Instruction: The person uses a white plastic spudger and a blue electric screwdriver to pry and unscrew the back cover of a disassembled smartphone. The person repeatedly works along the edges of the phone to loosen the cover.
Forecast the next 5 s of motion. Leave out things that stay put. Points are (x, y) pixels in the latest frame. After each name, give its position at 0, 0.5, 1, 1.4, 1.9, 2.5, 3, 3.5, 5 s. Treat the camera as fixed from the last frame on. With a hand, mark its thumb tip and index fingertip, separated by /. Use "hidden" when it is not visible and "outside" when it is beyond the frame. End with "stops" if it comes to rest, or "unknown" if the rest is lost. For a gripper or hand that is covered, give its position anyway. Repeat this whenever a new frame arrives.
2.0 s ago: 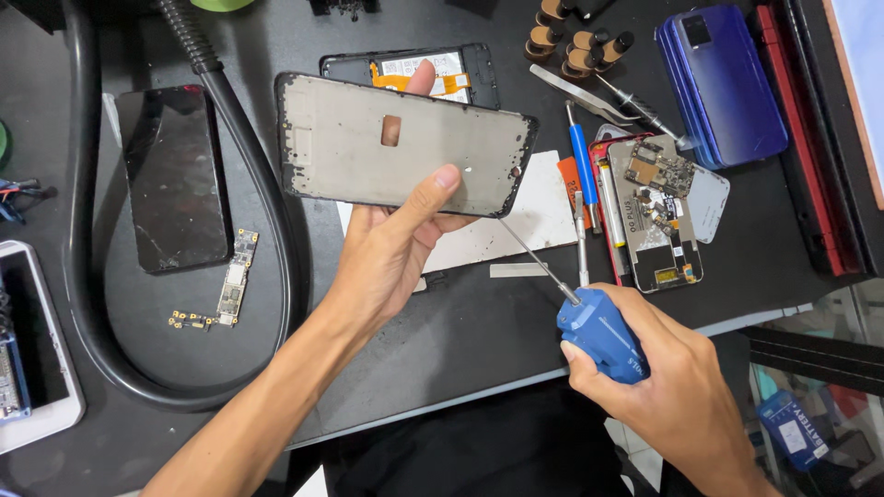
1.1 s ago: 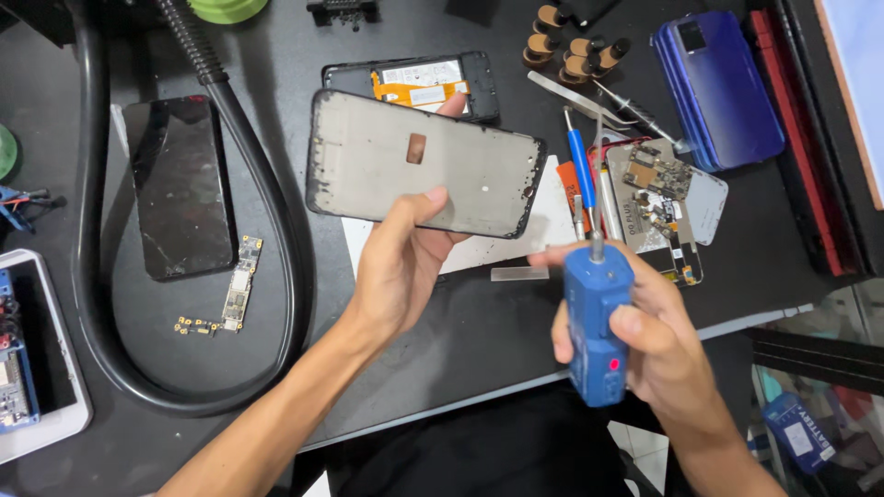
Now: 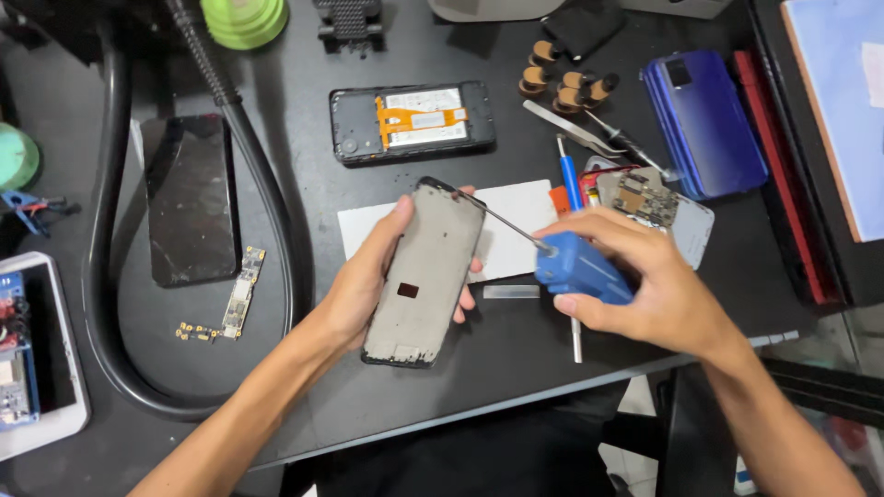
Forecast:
grey phone frame with black rim: (424, 273) (417, 284) (419, 287) (418, 288) (419, 287) (419, 288) (416, 284) (412, 286) (441, 288)
blue electric screwdriver: (587, 272) (630, 279) (626, 268) (628, 273) (632, 277) (624, 291) (622, 291) (618, 290) (768, 220)
left hand: (403, 199)/(471, 199) (389, 223)/(455, 199) (401, 230)/(461, 205) (400, 232)/(462, 206) (394, 227)/(466, 227) (391, 226)/(459, 211) (387, 220)/(460, 208) (382, 218)/(457, 204) (444, 300)/(435, 254)
right hand: (561, 305)/(547, 239) (602, 297)/(608, 234) (596, 295)/(607, 221) (600, 307)/(609, 229) (604, 311)/(611, 231) (599, 324)/(606, 247) (596, 317)/(602, 246) (596, 314)/(599, 247) (730, 214)/(803, 176)

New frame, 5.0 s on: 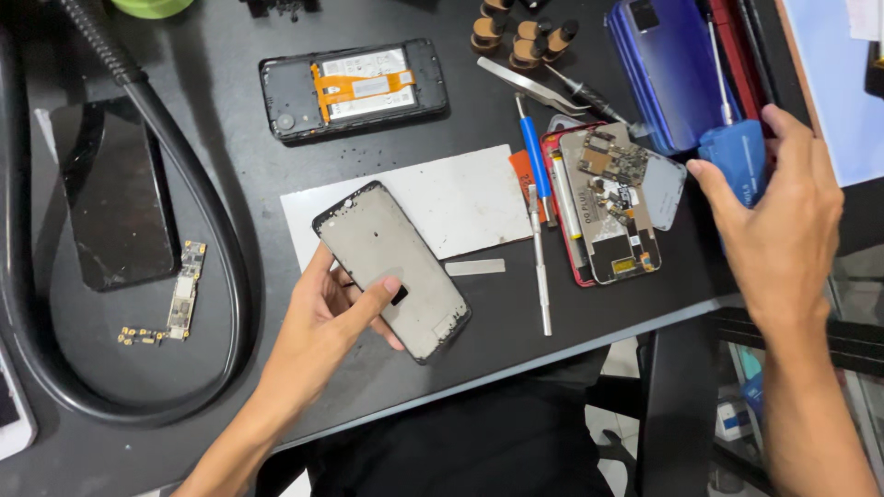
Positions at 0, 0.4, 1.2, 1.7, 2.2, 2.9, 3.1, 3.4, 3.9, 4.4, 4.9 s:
grey phone frame with black rim: (392, 271) (392, 272) (434, 265) (431, 281) (403, 281) stops
blue electric screwdriver: (738, 173) (737, 172) (732, 191) stops
silver-white pen-shaped prying blade: (540, 261) (540, 261) (543, 270) (604, 290) (599, 317) (528, 358) (527, 356) (528, 367) (528, 357) (528, 354) (525, 349)
left hand: (394, 284)/(385, 235) (367, 306)/(314, 207) (407, 317)/(425, 267) (425, 323)/(448, 287) (422, 319)/(431, 280) (402, 324)/(428, 274) stops
right hand: (697, 169)/(773, 121) (691, 177)/(784, 118) (541, 322)/(549, 280) (625, 328)/(657, 293) (555, 292)/(563, 273) (491, 342)/(499, 323) (493, 340)/(500, 324) (495, 353)/(495, 338) (494, 336)/(502, 322) (493, 336)/(501, 324) (489, 332)/(495, 320)

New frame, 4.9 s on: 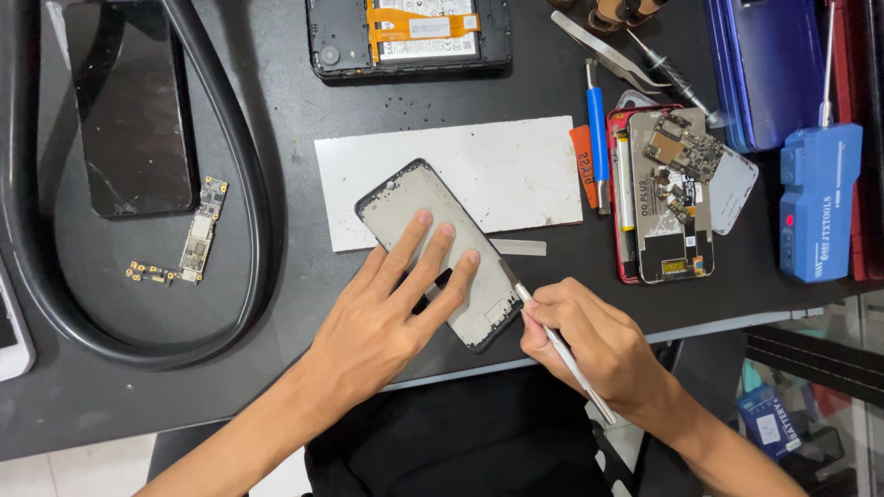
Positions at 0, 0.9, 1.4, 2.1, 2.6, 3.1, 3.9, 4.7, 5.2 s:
grey phone frame with black rim: (441, 255) (447, 275) (440, 299) (436, 285) (449, 281) (443, 267) (437, 262) stops
silver-white pen-shaped prying blade: (558, 341) (585, 297) (600, 349) (589, 323) (582, 299) (587, 331) (564, 352) stops
left hand: (427, 298)/(469, 251) (432, 302)/(474, 271) (442, 320)/(474, 323) (426, 310)/(473, 300) (434, 309)/(490, 287) (439, 304)/(475, 264) (432, 303)/(465, 261) (439, 302)/(467, 261) (423, 300)/(469, 262)
right hand: (526, 319)/(537, 309) (541, 285)/(528, 271) (536, 355)/(529, 341) (518, 304)/(529, 322) (522, 294)/(521, 296) (558, 307)/(552, 275) (533, 327)/(543, 320) stops

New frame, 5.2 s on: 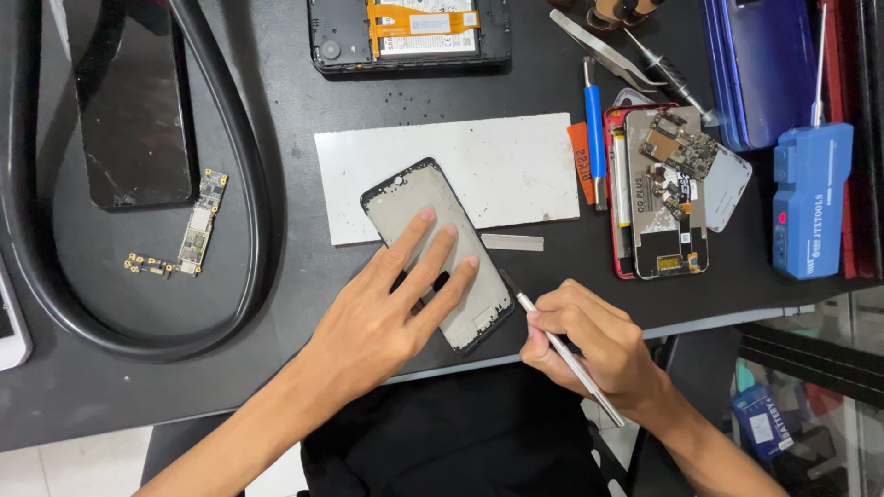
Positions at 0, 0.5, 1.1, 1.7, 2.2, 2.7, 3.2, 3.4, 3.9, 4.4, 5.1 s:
grey phone frame with black rim: (437, 255) (440, 255) (442, 256) (441, 257) (441, 257) (440, 257) (441, 257) (441, 258) (442, 258) (543, 255) (615, 218)
silver-white pen-shaped prying blade: (561, 347) (561, 346) (556, 337) (561, 345) (553, 357) (548, 351) (554, 359) (553, 352) (582, 252) (586, 246) (586, 246)
left hand: (421, 293)/(467, 255) (423, 296)/(474, 255) (426, 296)/(474, 255) (425, 300)/(473, 258) (428, 298)/(474, 257) (427, 300)/(475, 256) (426, 301)/(474, 257) (425, 300)/(472, 255) (429, 288)/(481, 257) (540, 287)/(606, 267) (661, 201)/(668, 179)
right hand: (527, 327)/(538, 317) (532, 323)/(541, 313) (529, 321)/(539, 311) (527, 321)/(541, 314) (520, 330)/(537, 323) (519, 325)/(534, 319) (520, 328)/(537, 321) (520, 324)/(535, 316) (596, 272)/(579, 229) (605, 304)/(585, 266) (812, 225)/outside

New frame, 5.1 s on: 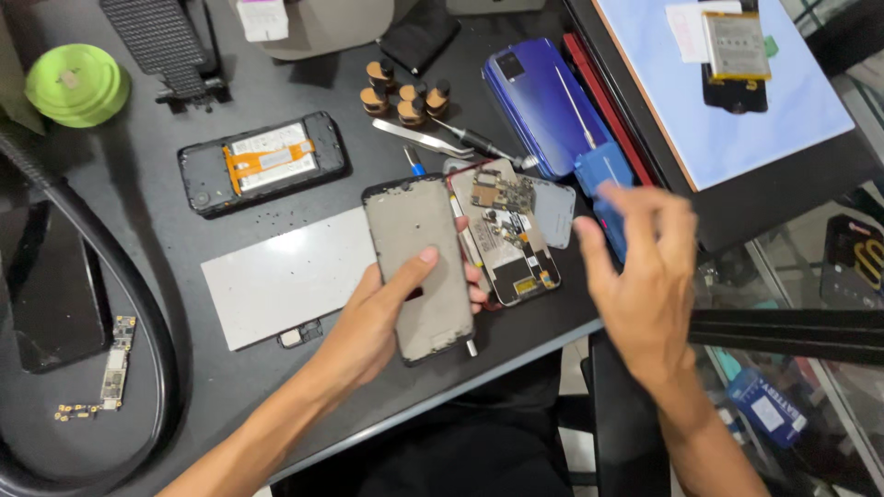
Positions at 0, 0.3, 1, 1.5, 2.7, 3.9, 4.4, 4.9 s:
grey phone frame with black rim: (418, 269) (337, 264) (288, 283) (282, 281) (285, 284) (288, 285) (269, 285) (270, 284)
blue electric screwdriver: (612, 200) (611, 199) (510, 301) (505, 291) (511, 300) (509, 311) (504, 305) (496, 310)
left hand: (432, 249)/(462, 226) (301, 221)/(389, 224) (234, 253)/(327, 244) (226, 251)/(325, 246) (233, 251)/(330, 248) (235, 252)/(321, 234) (207, 250)/(303, 224) (209, 250)/(303, 223)
right hand: (579, 230)/(602, 192) (580, 201)/(620, 137) (463, 333)/(453, 270) (473, 327)/(449, 259) (481, 339)/(453, 272) (475, 347)/(455, 286) (463, 340)/(447, 276) (456, 345)/(441, 283)

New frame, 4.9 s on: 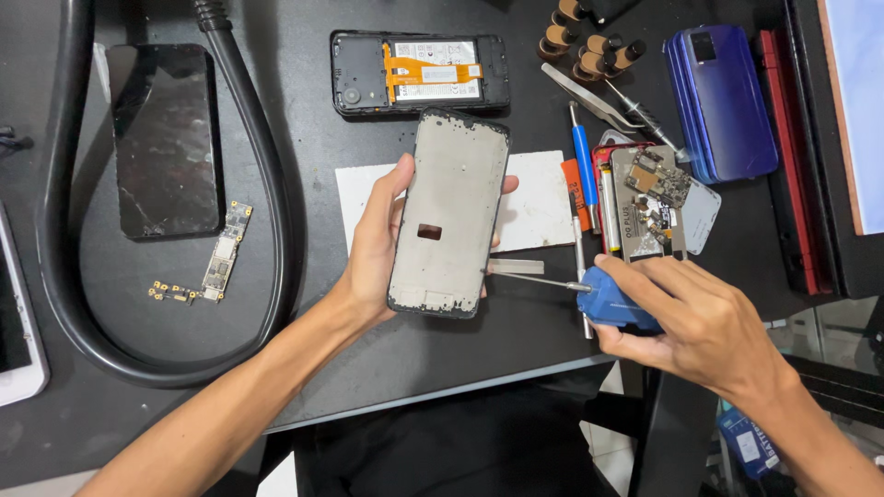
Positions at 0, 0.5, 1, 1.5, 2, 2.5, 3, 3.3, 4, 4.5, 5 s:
grey phone frame with black rim: (449, 214) (449, 214) (445, 213) (441, 210) (446, 211) (448, 206) (441, 204) (440, 203) (429, 200) (428, 197) (409, 185)
blue electric screwdriver: (623, 300) (622, 306) (615, 309) (606, 311) (621, 309) (623, 312) (621, 315) (612, 324) (608, 330) (610, 333) (616, 343)
left hand: (408, 159)/(493, 156) (406, 159)/(494, 155) (397, 158)/(489, 154) (392, 153)/(488, 151) (401, 156)/(494, 153) (405, 158)/(489, 149) (394, 152)/(490, 150) (391, 151)/(492, 155) (373, 147)/(491, 158) (366, 145)/(480, 147) (444, 192)/(436, 110)
right hand: (599, 327)/(607, 260) (598, 332)/(605, 266) (595, 336)/(598, 267) (588, 336)/(588, 270) (601, 338)/(605, 267) (605, 339)/(606, 273) (602, 343)/(604, 274) (595, 353)/(592, 285) (587, 353)/(594, 283) (587, 356)/(597, 285) (582, 362)/(606, 297)

